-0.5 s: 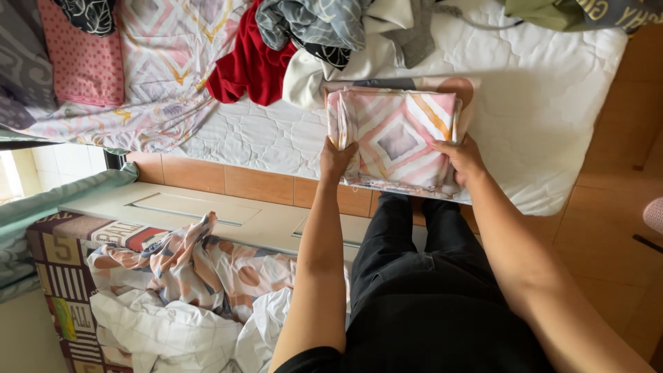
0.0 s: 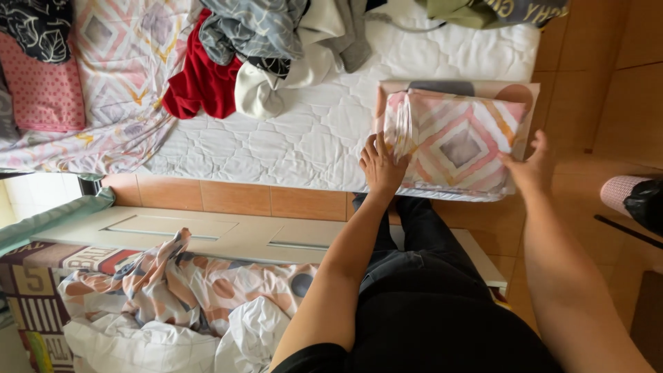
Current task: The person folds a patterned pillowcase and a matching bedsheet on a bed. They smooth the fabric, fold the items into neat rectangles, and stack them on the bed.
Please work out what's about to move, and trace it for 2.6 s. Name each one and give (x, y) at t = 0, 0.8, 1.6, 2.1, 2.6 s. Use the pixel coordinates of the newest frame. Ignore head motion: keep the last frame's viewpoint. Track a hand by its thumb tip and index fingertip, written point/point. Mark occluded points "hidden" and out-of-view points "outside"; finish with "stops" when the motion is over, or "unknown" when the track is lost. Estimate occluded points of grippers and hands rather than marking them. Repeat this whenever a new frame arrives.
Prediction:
folded pink diamond-patterned cloth: (456, 145) (433, 139) (315, 138) stops
folded sheet with brown and gray circle pattern: (459, 90) (459, 90) (453, 126) (446, 132) (534, 139)
left hand: (411, 158)/(382, 136) (383, 154)/(373, 139) (391, 164)/(375, 141) (399, 158)/(394, 139) (470, 144)/(450, 119)
right hand: (497, 154)/(528, 136) (456, 165)/(455, 153) (484, 171)/(504, 168) (503, 166)/(519, 153) (621, 158)/(637, 135)

